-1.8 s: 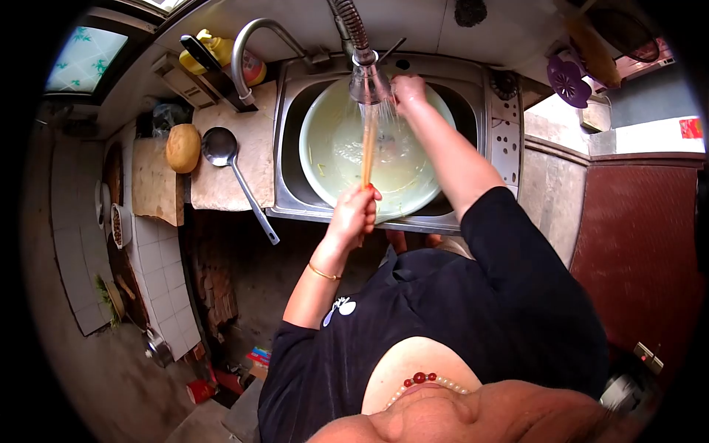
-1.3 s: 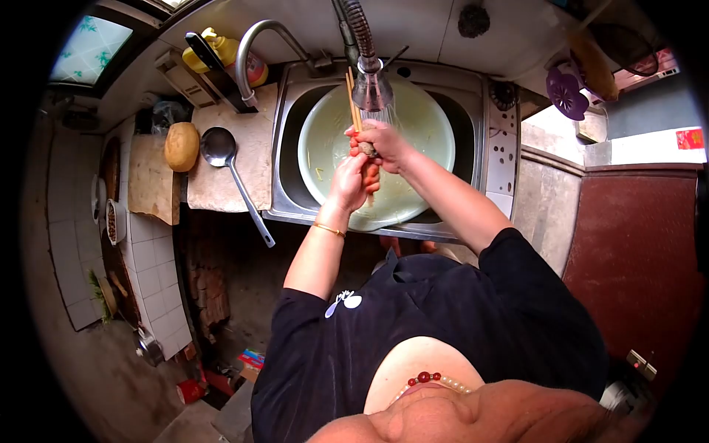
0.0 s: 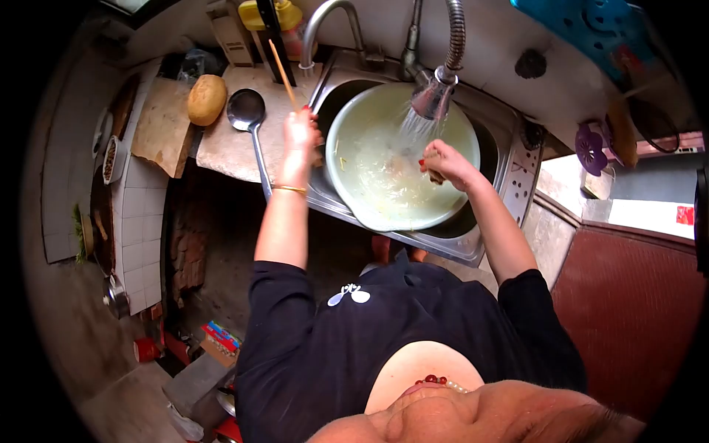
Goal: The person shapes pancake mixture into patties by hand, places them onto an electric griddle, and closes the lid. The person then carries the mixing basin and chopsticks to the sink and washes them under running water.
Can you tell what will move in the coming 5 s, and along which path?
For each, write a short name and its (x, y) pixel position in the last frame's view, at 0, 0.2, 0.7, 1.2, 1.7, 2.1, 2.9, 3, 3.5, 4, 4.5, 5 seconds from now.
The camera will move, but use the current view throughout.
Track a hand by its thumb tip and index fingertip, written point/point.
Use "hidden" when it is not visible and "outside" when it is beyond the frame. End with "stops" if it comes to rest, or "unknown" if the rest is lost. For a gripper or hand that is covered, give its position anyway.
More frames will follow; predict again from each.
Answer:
pair of wooden chopsticks: (291, 97) (276, 120) (269, 111) (268, 124) stops
small dark scouring pad: (435, 175) (440, 167) (440, 158) (431, 150) (517, 141) (590, 140) stops
left hand: (306, 108)/(313, 117) (278, 133)/(276, 132) (272, 130)/(267, 123) (323, 123)/(322, 113) (393, 128)/(401, 130) (386, 142)/(389, 137) (334, 152)/(328, 140) (337, 152)/(333, 140) (335, 153)/(331, 140) (335, 152)/(334, 140) stops
right hand: (425, 163)/(426, 157) (431, 156)/(432, 152) (433, 146)/(432, 142) (436, 146)/(425, 135) (438, 171)/(431, 158) (590, 145)/(594, 137) (425, 145)/(439, 137) (413, 129)/(425, 117) (374, 131)/(375, 124) (376, 124)/(382, 115) (367, 133)/(370, 123) (364, 124)/(374, 118)

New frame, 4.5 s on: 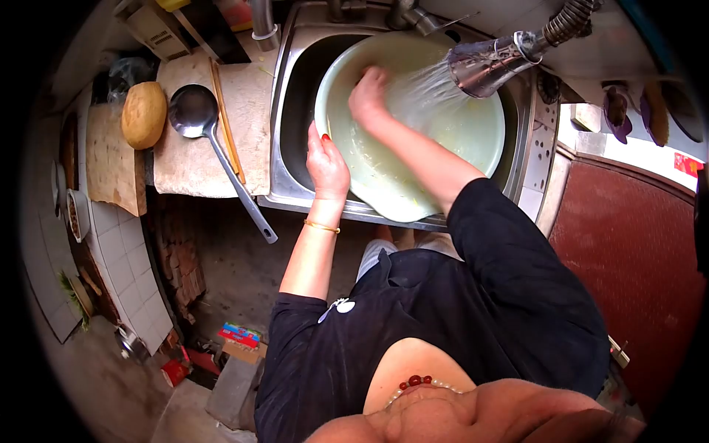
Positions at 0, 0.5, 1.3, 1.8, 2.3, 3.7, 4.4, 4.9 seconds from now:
pale green plastic basin: (409, 124) (411, 124) (407, 127) (412, 129) (412, 133) (416, 125) (423, 125) (428, 126)
left hand: (326, 137)/(319, 120) (326, 135)/(323, 119) (325, 132)/(312, 118) (332, 134)/(315, 118) (330, 134)/(315, 118) (331, 126)/(314, 103) (339, 123)/(324, 101) (341, 121)/(327, 99)
right hand: (354, 100)/(355, 86) (350, 90)/(360, 80) (341, 140)/(344, 127) (386, 174)/(390, 164) (457, 162)/(453, 154) (466, 171)/(461, 165) (378, 172)/(375, 163) (426, 181)/(414, 173)

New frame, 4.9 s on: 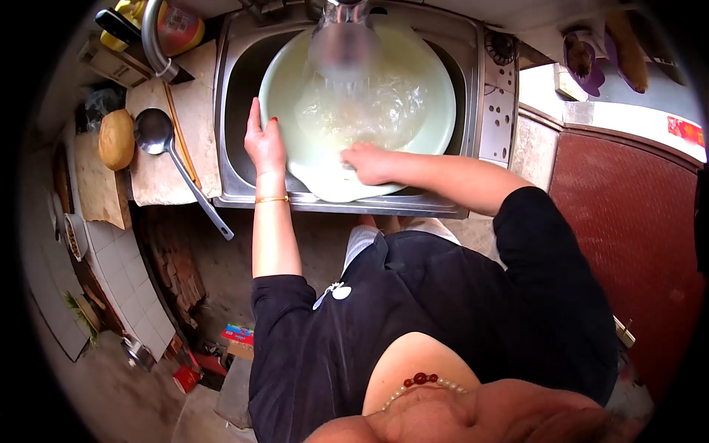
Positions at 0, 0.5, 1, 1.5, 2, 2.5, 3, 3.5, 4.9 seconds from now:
left hand: (271, 119)/(257, 100) (273, 118)/(258, 97) (282, 114)/(264, 90) (314, 81)/(328, 73) (331, 36)/(347, 37) (238, 105)/(261, 98) (309, 65)/(313, 58) (329, 48)/(315, 36) (300, 112)/(296, 114)
right hand: (372, 164)/(361, 157) (344, 40)/(335, 32) (402, 103)/(393, 95) (313, 100)/(309, 96) (340, 45)/(323, 42) (262, 99)/(263, 90) (345, 82)/(345, 90) (344, 43)/(338, 39) (352, 199)/(343, 175)

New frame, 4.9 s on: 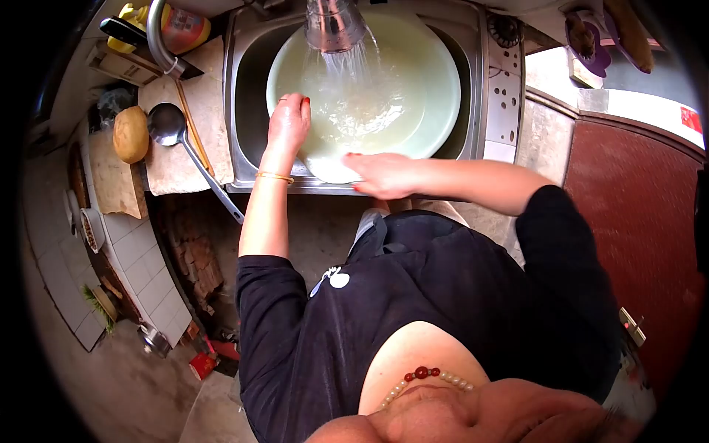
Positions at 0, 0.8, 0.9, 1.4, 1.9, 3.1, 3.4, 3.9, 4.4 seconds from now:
left hand: (306, 99)/(302, 101) (283, 112)/(284, 94) (283, 112)/(285, 93) (284, 110)/(285, 89) (287, 109)/(289, 87) (287, 109)/(289, 88) (286, 109)/(290, 88) (287, 109)/(289, 88) (322, 70)/(323, 59)
right hand: (358, 182)/(349, 159) (383, 159)/(376, 157) (380, 161)/(372, 159) (354, 160)/(339, 155) (426, 83)/(417, 80) (452, 97)/(447, 93) (430, 75)/(421, 66) (431, 62)/(418, 47) (358, 80)/(352, 88)

